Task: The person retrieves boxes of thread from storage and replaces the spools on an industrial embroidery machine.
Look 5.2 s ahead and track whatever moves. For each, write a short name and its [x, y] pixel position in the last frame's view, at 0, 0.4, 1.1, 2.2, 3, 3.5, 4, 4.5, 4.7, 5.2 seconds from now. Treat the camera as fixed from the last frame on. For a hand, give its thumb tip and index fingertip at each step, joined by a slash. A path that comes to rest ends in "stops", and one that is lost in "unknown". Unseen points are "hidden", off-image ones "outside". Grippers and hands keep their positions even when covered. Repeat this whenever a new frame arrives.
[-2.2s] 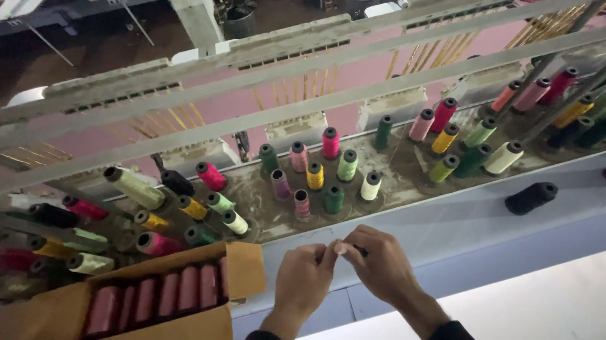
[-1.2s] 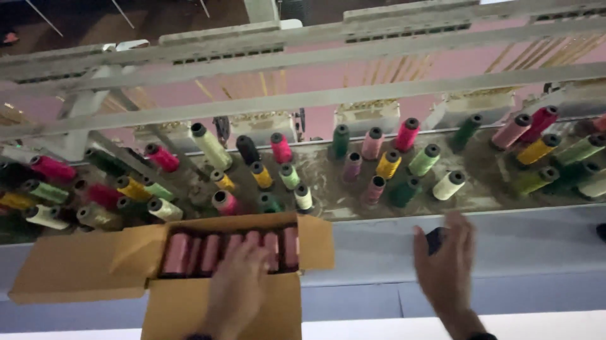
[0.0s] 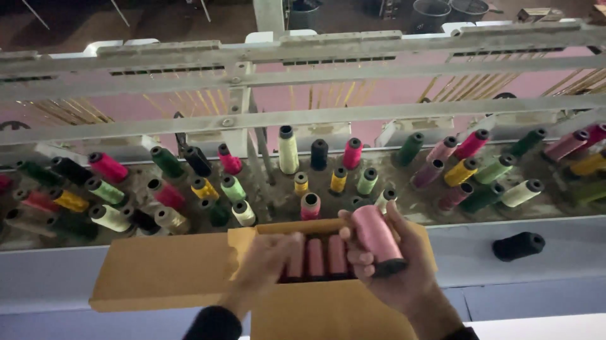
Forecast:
pink thread spool: [377, 239] [312, 244] [276, 203] [324, 156] stops
black thread spool: [319, 154] [319, 154] [315, 159] [352, 252] [427, 242] [310, 138] [311, 159] [330, 175] [342, 191] [395, 272]
left hand: [304, 238]/[299, 265] [322, 224]/[321, 242] [278, 203]/[276, 213] [314, 182]/[312, 185] [265, 164]/[281, 177] [289, 184]/[287, 190] [304, 190]/[318, 183] [317, 156]/[324, 153] [286, 159]/[298, 158] [262, 163]/[273, 166]
right hand: [386, 205]/[342, 218] [315, 259]/[320, 244] [321, 162]/[318, 156] [362, 235]/[369, 240] [439, 231]/[437, 223] [304, 152]/[325, 127] [302, 154]/[320, 152] [332, 200]/[319, 156] [361, 190]/[366, 179] [356, 252]/[346, 234]

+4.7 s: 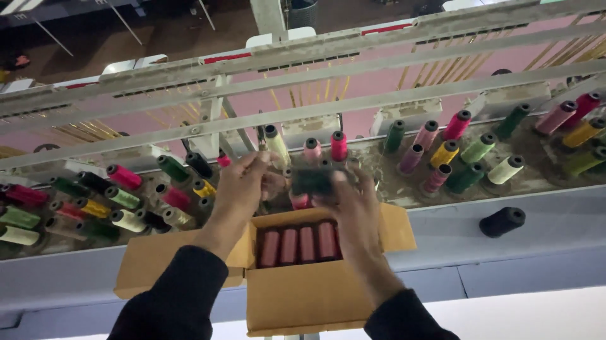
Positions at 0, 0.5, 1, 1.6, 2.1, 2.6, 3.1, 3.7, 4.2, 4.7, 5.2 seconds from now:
open cardboard box of pink thread: [312, 263] [312, 263] [312, 263] [312, 263] [312, 263] [312, 263] [312, 263] [312, 263] [312, 263] [319, 263] [297, 274]
black thread spool: [317, 181] [375, 252] [413, 246] [435, 255] [403, 283] [388, 284] [402, 254] [421, 241] [430, 234] [408, 245] [408, 245]
left hand: [264, 157]/[277, 156] [246, 163]/[258, 164] [224, 171]/[236, 172] [196, 182]/[205, 185] [292, 185]/[286, 173] [290, 153]/[296, 157] [305, 175]/[298, 165] [334, 235]/[331, 238] [335, 262]/[330, 237] [265, 276]/[240, 245] [245, 298]/[217, 259]
right hand: [336, 180]/[343, 169] [341, 237]/[333, 221] [374, 235]/[373, 231] [405, 238]/[404, 242] [376, 270]/[377, 273] [361, 277]/[368, 277] [367, 247]/[386, 248] [365, 263]/[377, 276] [431, 223]/[443, 210] [377, 236]/[377, 218] [351, 250]/[349, 230]

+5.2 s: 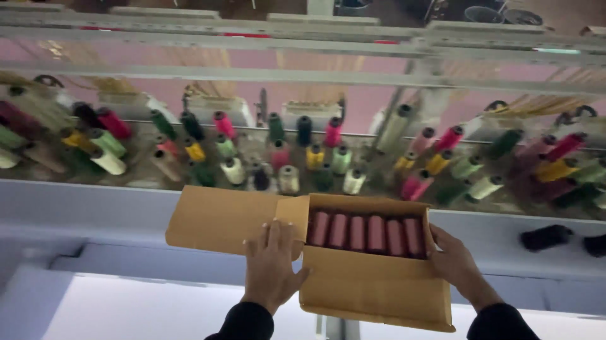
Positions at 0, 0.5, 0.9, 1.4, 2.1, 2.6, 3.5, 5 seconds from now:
open cardboard box of pink thread: [367, 253] [361, 262] [343, 261] [257, 250] [158, 243] [157, 220] stops
pink thread spool: [414, 236] [414, 236] [414, 236] [414, 236] [414, 236] [216, 221] [417, 228] [418, 170]
left hand: [314, 266]/[291, 223] [300, 281]/[279, 237] [281, 278]/[260, 235] [190, 254]/[176, 230] [154, 220]/[157, 220] [206, 208]/[196, 211] [338, 182]/[326, 194] [445, 175]/[435, 158]
right hand: [426, 239]/[420, 221] [424, 263]/[417, 230] [401, 258]/[404, 229] [301, 241]/[307, 214] [191, 233]/[201, 207] [232, 226]/[229, 232] [476, 201]/[420, 215] [452, 143]/[453, 146]

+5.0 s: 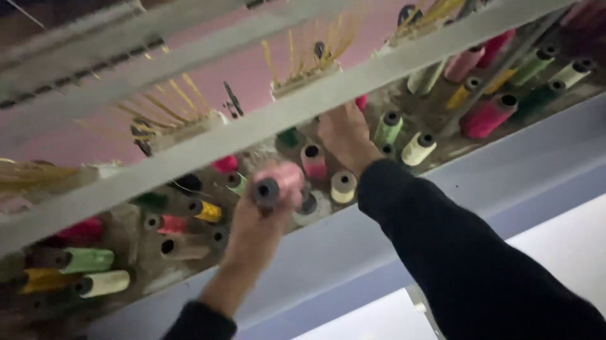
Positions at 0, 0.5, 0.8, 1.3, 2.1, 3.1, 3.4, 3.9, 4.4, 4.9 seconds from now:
pink thread spool: [277, 185] [306, 95] [331, 111] [324, 114] stops
black thread spool: hidden [354, 158] [347, 183] [329, 239] [398, 170] [314, 127] [379, 156] [436, 255] [450, 271] [452, 279]
left hand: [301, 189]/[286, 165] [328, 97]/[321, 106] [325, 104]/[322, 113] [310, 155]/[324, 161] [271, 151]/[282, 155] [311, 151]/[319, 145] [299, 137]/[312, 130] [260, 152]/[266, 165] [392, 167]/[357, 149] [323, 131]/[331, 153]
right hand: [322, 114]/[327, 114] [354, 158]/[389, 122] [370, 160]/[355, 158] [323, 213]/[314, 201] [406, 162]/[415, 145] [326, 124]/[325, 111] [380, 165]/[392, 139] [384, 238]/[377, 209] [402, 261]/[402, 250] [402, 258]/[413, 263]

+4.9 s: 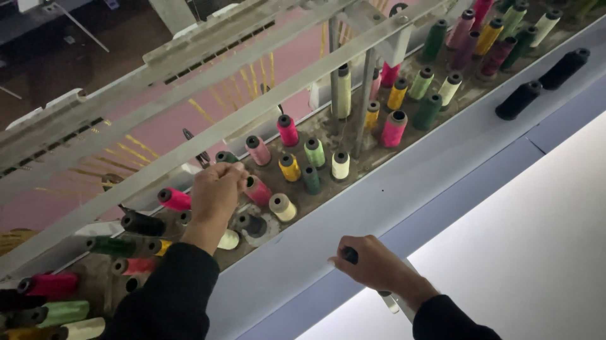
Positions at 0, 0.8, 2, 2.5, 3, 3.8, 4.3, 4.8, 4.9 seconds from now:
black thread spool: [363, 267] [357, 263] [381, 250] [370, 243] [382, 192] stops
left hand: [239, 165]/[247, 182] [337, 222]/[336, 228] [317, 210]/[315, 204] [336, 241]/[333, 245] [368, 286]/[375, 247] outside outside outside outside
right hand: [330, 258]/[342, 261] [338, 263]/[345, 245] [349, 233]/[343, 239] [350, 240]/[348, 244] [370, 178]/[378, 166] [185, 339]/[178, 326] outside outside outside

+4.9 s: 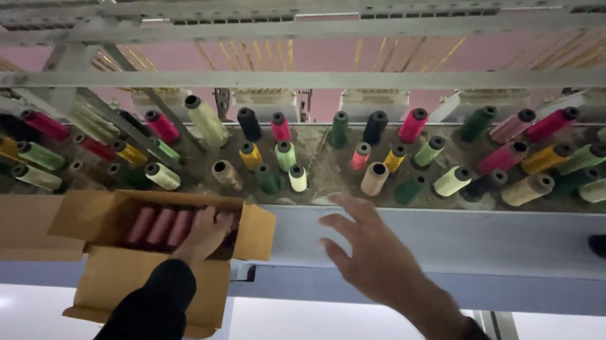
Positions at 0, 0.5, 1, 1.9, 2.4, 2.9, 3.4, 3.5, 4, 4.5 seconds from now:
pink thread spool: [224, 223] [327, 211] [401, 198] [238, 162] [305, 197] [367, 121] [401, 121] stops
black thread spool: [374, 127] [374, 127] [374, 127] [374, 127] [370, 130] [401, 149] [384, 212] [363, 218] [482, 215] [448, 177]
left hand: [227, 220]/[230, 221] [284, 192]/[286, 185] [332, 204]/[328, 222] [230, 163]/[254, 178] [313, 218]/[310, 216] [370, 129]/[365, 131] [354, 169]/[349, 173] [356, 159]/[365, 175] [328, 113]/[338, 129] [327, 105]/[335, 122]
right hand: [325, 243]/[321, 222] [325, 204]/[318, 183] [384, 207]/[361, 197] [388, 216]/[394, 196] [378, 131]/[375, 119] [397, 164]/[420, 139] [401, 189]/[371, 188] [376, 198]/[347, 196] [498, 210]/[507, 227] [445, 181]/[465, 174]

